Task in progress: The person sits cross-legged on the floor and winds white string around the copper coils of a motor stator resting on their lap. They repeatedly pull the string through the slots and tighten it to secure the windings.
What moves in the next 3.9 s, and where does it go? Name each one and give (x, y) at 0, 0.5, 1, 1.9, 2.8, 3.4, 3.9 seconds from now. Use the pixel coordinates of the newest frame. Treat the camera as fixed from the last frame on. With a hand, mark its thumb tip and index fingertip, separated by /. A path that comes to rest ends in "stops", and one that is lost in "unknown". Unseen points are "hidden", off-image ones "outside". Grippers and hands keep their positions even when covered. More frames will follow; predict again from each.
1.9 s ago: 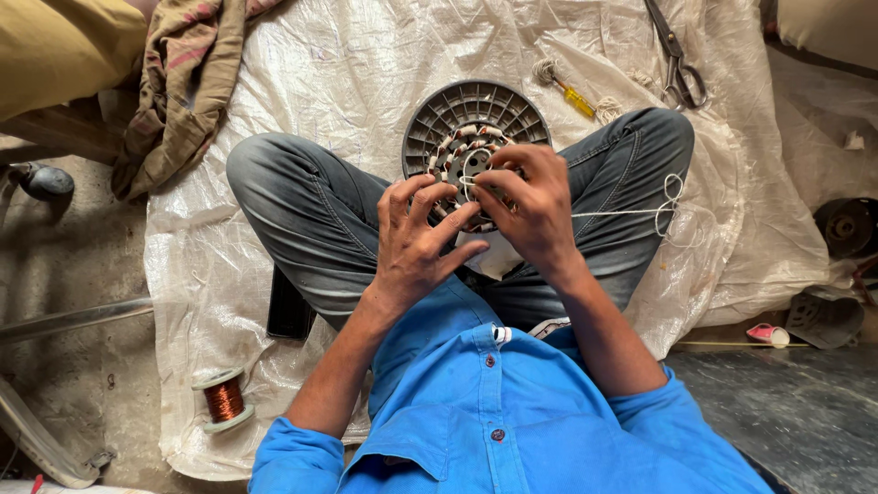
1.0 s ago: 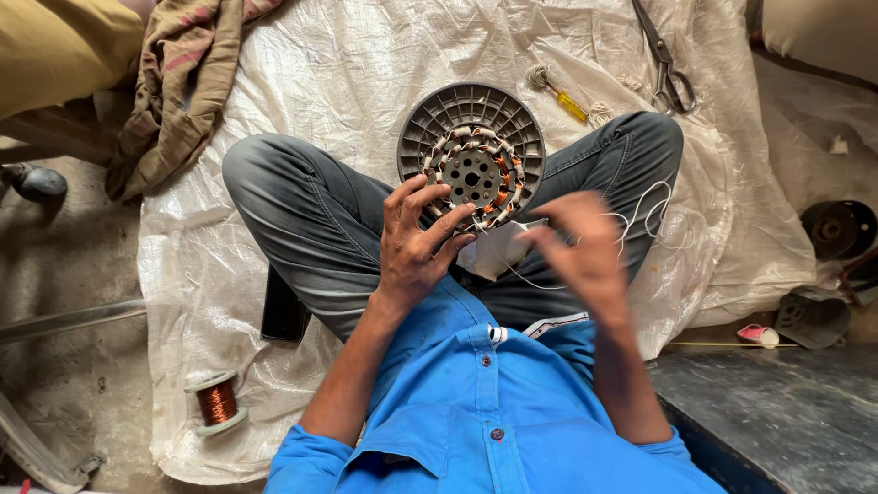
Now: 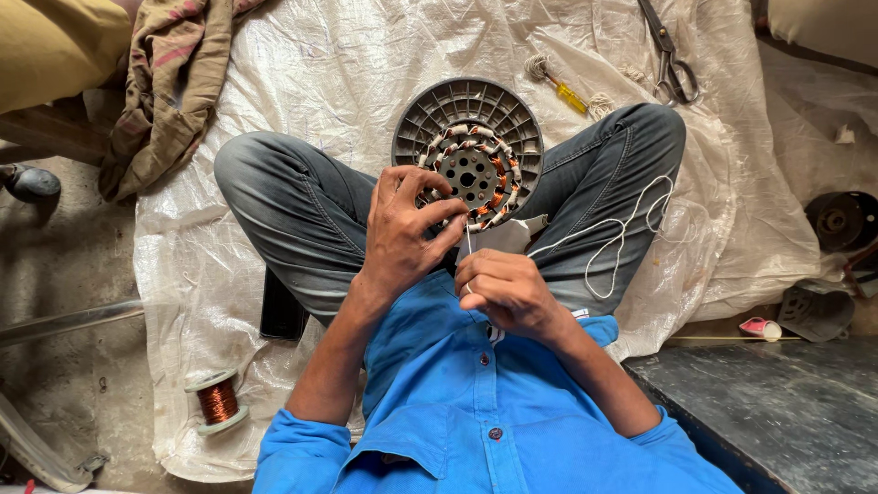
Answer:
white binding string: (597, 226) (597, 229) (600, 229) (502, 251) (477, 210) (431, 217) (457, 233)
left hand: (463, 220)/(463, 210) (458, 238)/(457, 211) (465, 276)/(471, 248) (400, 243)/(408, 245) (282, 221)/(280, 209) (225, 223)/(250, 219) (477, 278)/(478, 260)
right hand: (458, 311)/(474, 296) (457, 296)/(465, 290) (471, 316)/(484, 298) (555, 236)/(555, 234) (626, 200)/(631, 200) (555, 215)/(560, 205) (477, 276)/(482, 261)

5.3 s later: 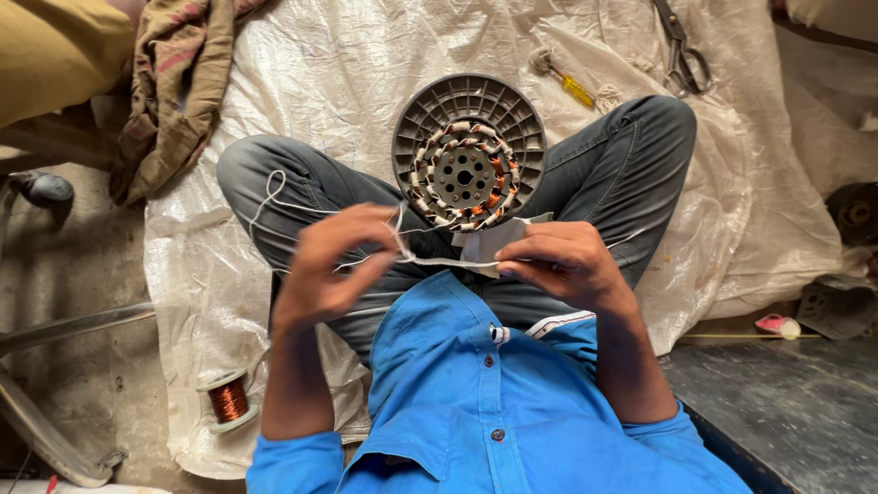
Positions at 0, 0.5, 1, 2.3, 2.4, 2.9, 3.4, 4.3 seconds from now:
white binding string: (432, 261) (369, 242) (334, 232) (327, 265) (326, 269) (336, 275) (342, 276) (336, 273)
left hand: (382, 252)/(388, 239) (481, 302)/(478, 278) (278, 225)/(239, 215) (496, 288)/(489, 275) (486, 275)/(477, 262) (470, 255)/(474, 244) (442, 223)/(436, 215) (450, 230)/(446, 221)
right hand: (502, 271)/(503, 256) (478, 295)/(481, 279) (559, 232)/(560, 217) (486, 192)/(490, 188) (486, 195)/(487, 188) (499, 237)/(506, 225) (508, 204)/(519, 200) (488, 186)/(498, 180)

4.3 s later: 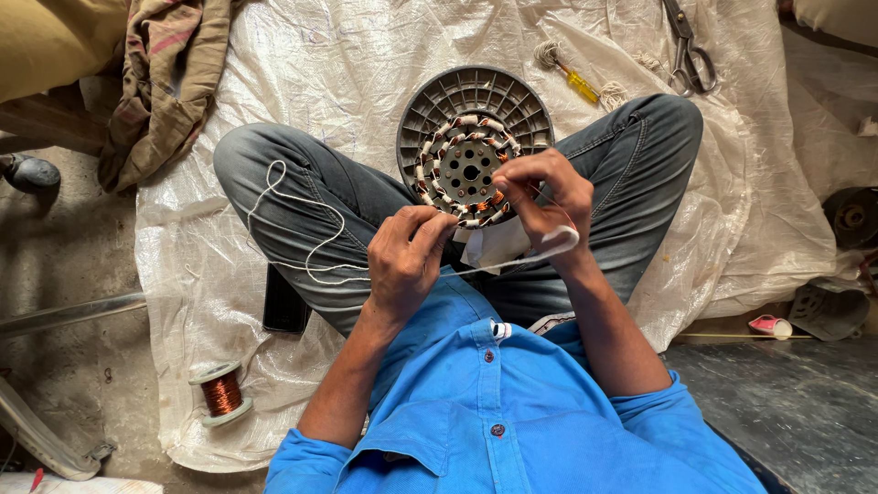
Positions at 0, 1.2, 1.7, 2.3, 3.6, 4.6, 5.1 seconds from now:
white binding string: (336, 269) (328, 268) (388, 267) (479, 214) (588, 195) (544, 202) (572, 190)
left hand: (454, 227)/(451, 217) (468, 228)/(463, 217) (501, 312)/(501, 301) (438, 241)/(456, 237) (458, 248)/(469, 242) (481, 267)/(489, 264) (459, 246)/(466, 233)
right hand: (494, 183)/(504, 177) (472, 190)/(478, 174) (498, 253)/(487, 238) (818, 155)/(823, 148) (852, 185)/(837, 168) (546, 223)/(568, 179) (696, 175)/(712, 171)

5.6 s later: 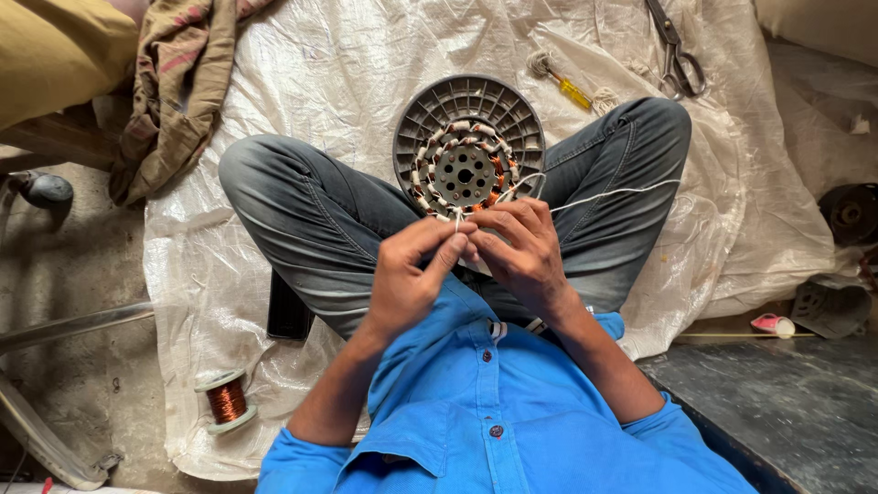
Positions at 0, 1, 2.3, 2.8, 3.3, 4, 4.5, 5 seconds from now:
white binding string: (569, 203) (578, 193) (533, 286) (520, 264) (483, 277) (493, 284) (462, 267) (467, 176)
left hand: (464, 239)/(474, 227) (456, 228)/(457, 206) (465, 238)/(454, 204) (463, 239)/(455, 207) (463, 240)/(457, 205) (457, 218)/(455, 211) stops
right hand: (467, 246)/(468, 231) (466, 195)/(472, 190) (560, 273)/(560, 255) (507, 252)/(524, 222) (488, 327)/(481, 300) (494, 304)/(480, 305) (449, 338)/(449, 329) (475, 103)/(462, 131)

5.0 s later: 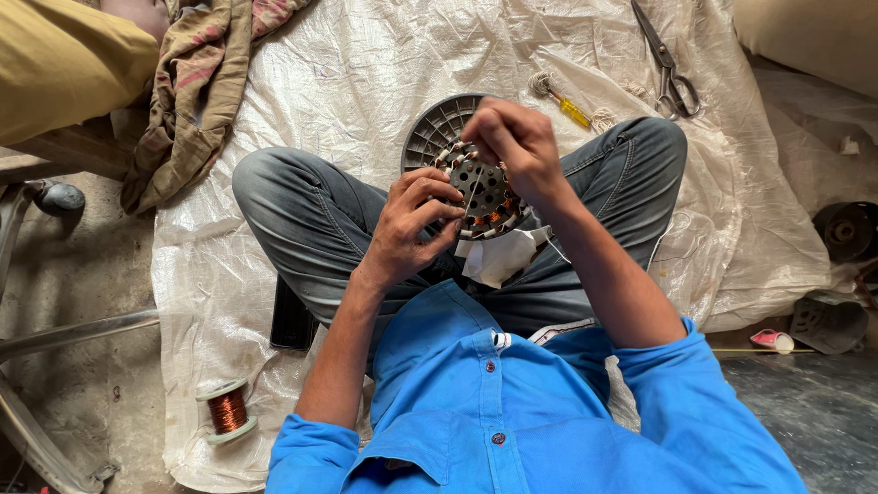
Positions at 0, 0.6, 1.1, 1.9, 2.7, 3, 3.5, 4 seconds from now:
white binding string: (475, 185) (487, 212) (505, 306) (489, 307) (463, 284) (398, 231) (378, 254) (379, 249)
left hand: (460, 225)/(461, 216) (464, 221)/(456, 215) (485, 289)/(492, 279) (475, 328)/(481, 304) (422, 307)/(436, 304) (97, 247)/(67, 239) (446, 302)/(466, 289) (375, 257)/(352, 219)
right hand: (483, 117)/(470, 143) (510, 199)/(507, 217) (515, 337)/(516, 322) (515, 317)/(517, 307) (517, 282)/(523, 270) (615, 200)/(616, 195) (522, 282)/(527, 270) (557, 268)/(565, 256)

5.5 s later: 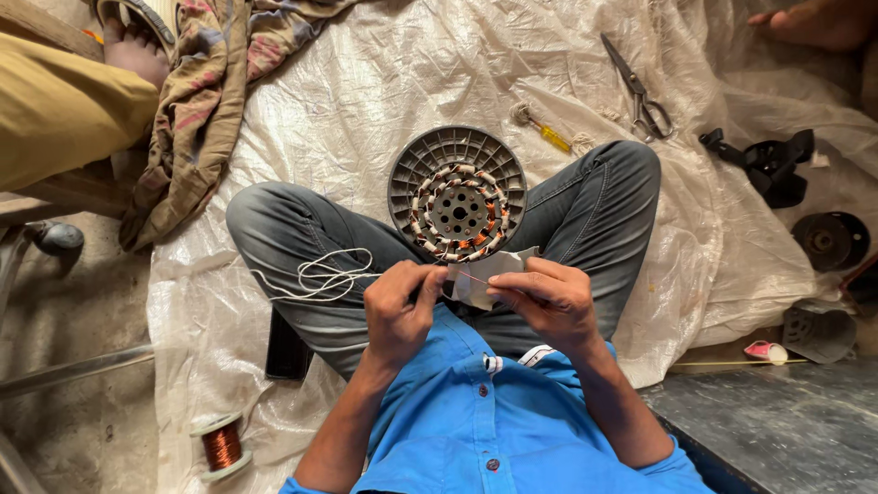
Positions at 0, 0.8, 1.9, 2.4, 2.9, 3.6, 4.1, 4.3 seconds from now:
white binding string: (336, 276) (345, 278) (348, 269) (354, 265) (341, 275) stops
yellow-handled screwdriver: (549, 133) (549, 133) (549, 133) (540, 118) (548, 145) (624, 141) (529, 267) (512, 268)
left hand: (444, 273)/(440, 273) (442, 267)/(440, 256) (456, 287)/(474, 265) (430, 304)/(430, 277) (358, 318)/(359, 283) (449, 274)/(448, 192) (471, 269)/(452, 190) (476, 267)/(444, 202)
right hand: (492, 293)/(495, 276) (499, 231)/(500, 228) (553, 147)/(553, 146) (549, 140)/(552, 125) (541, 148)/(541, 136) (605, 140)/(611, 125) (522, 276)/(537, 265) (514, 277)/(520, 263)

